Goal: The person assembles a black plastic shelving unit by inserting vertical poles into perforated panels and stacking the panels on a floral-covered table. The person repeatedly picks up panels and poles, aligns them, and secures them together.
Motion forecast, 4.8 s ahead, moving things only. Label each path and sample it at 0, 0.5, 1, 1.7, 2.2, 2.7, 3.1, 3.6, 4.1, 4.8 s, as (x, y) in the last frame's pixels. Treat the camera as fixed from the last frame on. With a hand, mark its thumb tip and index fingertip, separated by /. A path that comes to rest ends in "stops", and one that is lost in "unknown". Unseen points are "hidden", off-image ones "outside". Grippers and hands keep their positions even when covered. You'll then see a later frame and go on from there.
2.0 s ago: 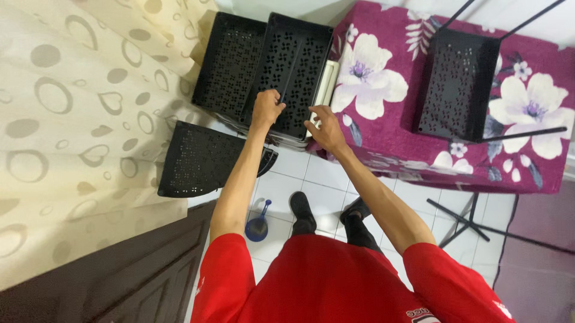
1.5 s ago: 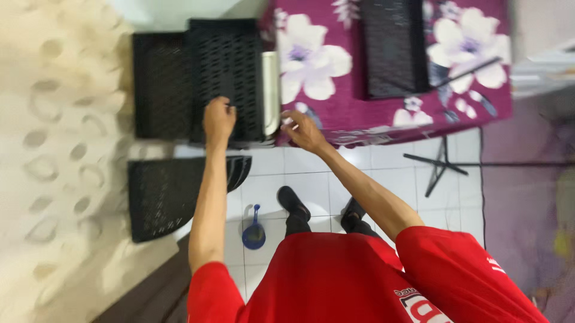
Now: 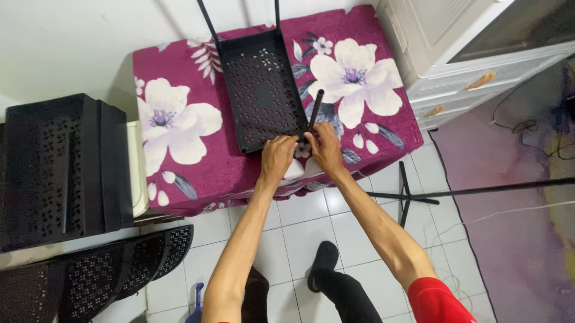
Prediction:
black plastic pole: (315, 111) (310, 112) (311, 121) (299, 75) (207, 129) (73, 177) (89, 187) (87, 185) stops
black rectangular perforated tray: (262, 92) (259, 92) (259, 95) (260, 94) (262, 97) (262, 97) (262, 97) (262, 97) (262, 97) (276, 99)
left hand: (295, 145)/(296, 139) (291, 143)/(294, 139) (292, 145)/(295, 141) (285, 144)/(290, 133) (231, 157)/(228, 149) (94, 197)/(87, 193) (90, 196)/(83, 192) (88, 192)/(82, 189) (165, 152)/(164, 148) (249, 144)/(243, 141)
right hand: (306, 134)/(311, 128) (303, 133)/(309, 131) (303, 134)/(307, 132) (291, 119)/(295, 115) (235, 177)/(240, 173) (126, 210)/(132, 201) (109, 212)/(118, 192) (119, 209)/(128, 191) (260, 142)/(265, 135) (314, 120)/(315, 118)

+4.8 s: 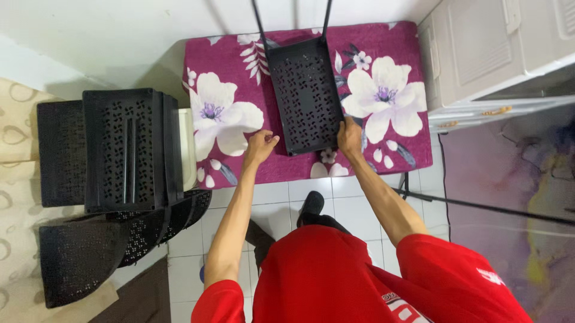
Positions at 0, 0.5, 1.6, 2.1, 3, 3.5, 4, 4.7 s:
black plastic pole: (327, 17) (234, 20) (248, 110) (240, 107) (103, 152) (128, 159) (125, 156) (131, 162)
black plastic pole: (259, 22) (220, 61) hidden (235, 145) (235, 145) (235, 145) (235, 145) (228, 114)
black rectangular perforated tray: (305, 95) (318, 67) (319, 117) (318, 113) (318, 113) (318, 113) (318, 113) (312, 98)
left hand: (278, 138)/(271, 134) (273, 74)/(270, 66) (251, 99)/(250, 90) (237, 96)/(239, 85) (108, 157)/(101, 158) (132, 160)/(125, 157) (143, 142)/(138, 139) (251, 131)/(246, 128)
right hand: (341, 122)/(342, 120) (362, 104)/(369, 93) (271, 105)/(277, 87) (251, 115)/(256, 104) (149, 169)/(159, 159) (146, 171)/(158, 157) (203, 148)/(204, 141) (326, 100)/(336, 85)

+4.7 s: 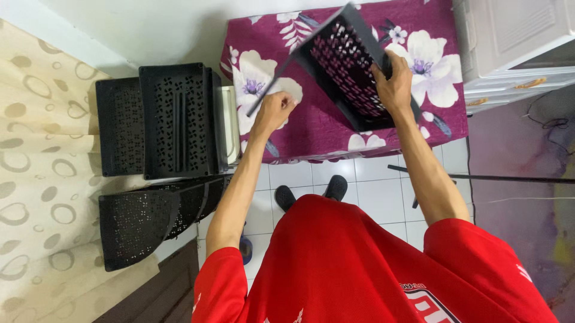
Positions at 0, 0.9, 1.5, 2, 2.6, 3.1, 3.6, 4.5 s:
black plastic pole: (269, 87) (335, 82) (370, 67) (401, 69) (404, 90) (408, 94) (411, 89) (383, 104)
black rectangular perforated tray: (354, 70) (316, 56) (316, 65) (322, 68) (325, 69) (329, 67) (316, 71) (311, 74)
left hand: (295, 101)/(290, 99) (304, 71)/(288, 24) (335, 86)/(313, 59) (345, 104)/(352, 69) (345, 106)/(350, 87) (345, 107)/(349, 93) (328, 107)/(321, 78) (273, 38)/(254, 17)
right hand: (374, 67)/(385, 52) (362, 43)/(362, 27) (391, 74)/(393, 62) (379, 80)/(383, 71) (351, 100)/(357, 100) (352, 104)/(357, 104) (370, 89)/(372, 80) (359, 96)/(364, 94)

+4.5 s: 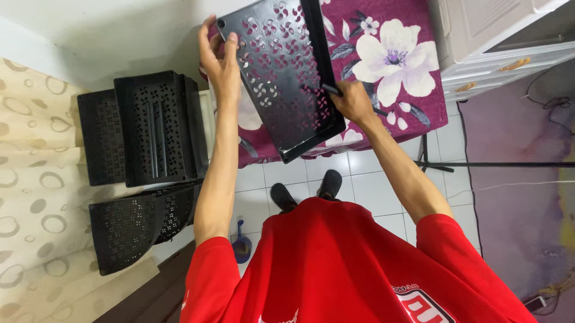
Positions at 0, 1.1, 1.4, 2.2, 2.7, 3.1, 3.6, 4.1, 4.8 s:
black plastic pole: (353, 100) (332, 90) (334, 86) (161, 113) (152, 127) (158, 129) stops
black rectangular perforated tray: (280, 72) (297, 85) (294, 75) stops
left hand: (233, 37)/(213, 18) (280, 108)/(270, 97) (324, 112)/(323, 106) (174, 149)/(168, 148) (152, 151)/(146, 153) (157, 155)/(151, 156) (134, 158)/(131, 161) (134, 157)/(132, 158) (218, 129)/(214, 123)
right hand: (330, 92)/(336, 90) (325, 92)/(334, 94) (323, 66)/(323, 69) (225, 122)/(225, 125) (176, 153)/(189, 149) (182, 150)/(192, 142) (189, 147)/(192, 144) (187, 151)/(193, 145) (258, 121)/(264, 117)

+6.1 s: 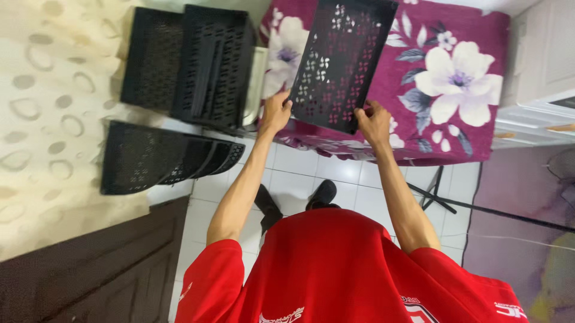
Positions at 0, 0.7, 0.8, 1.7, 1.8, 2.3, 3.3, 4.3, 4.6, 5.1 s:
black rectangular perforated tray: (341, 61) (205, 58) (203, 59) (207, 60) (206, 61) (204, 62) (214, 85) stops
black tiered corner rack: (146, 158) (146, 158) (146, 158) (146, 158) (146, 158) (146, 158) (146, 158) (146, 158) (150, 164) (157, 175)
left hand: (291, 102)/(292, 87) (164, 98)/(162, 84) (165, 98)/(162, 84) (170, 99)/(170, 86) (170, 99)/(169, 86) (168, 101)/(167, 90) (160, 114)/(152, 103) (150, 202)/(142, 200) (137, 190)/(128, 192) (133, 197)/(130, 194)
right hand: (358, 110)/(363, 102) (228, 94)/(237, 96) (228, 94)/(236, 96) (228, 99)/(234, 98) (227, 98)/(233, 96) (223, 97)/(232, 91) (228, 106)/(232, 95) (204, 160)/(209, 153) (192, 148)/(202, 135) (214, 159)/(212, 149)

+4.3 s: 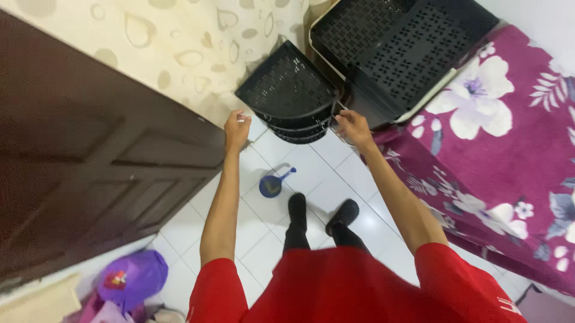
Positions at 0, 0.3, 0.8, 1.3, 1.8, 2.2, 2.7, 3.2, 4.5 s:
black tiered corner rack: (287, 87) (281, 85) (286, 100) (355, 153) (524, 223) outside outside (500, 262) (542, 277)
left hand: (249, 118)/(242, 111) (241, 98)/(229, 93) (241, 102)/(238, 98) (302, 139)/(300, 131) (429, 204)/(439, 173) (532, 236)/(533, 188) (503, 233)/(494, 192) (449, 240)/(454, 210) (469, 249)/(480, 232)
right hand: (338, 117)/(339, 114) (325, 98)/(337, 92) (335, 122)/(339, 111) (400, 185)/(404, 174) (549, 271)/(558, 254) outside outside (493, 291)/(510, 290) (463, 255)/(467, 259)

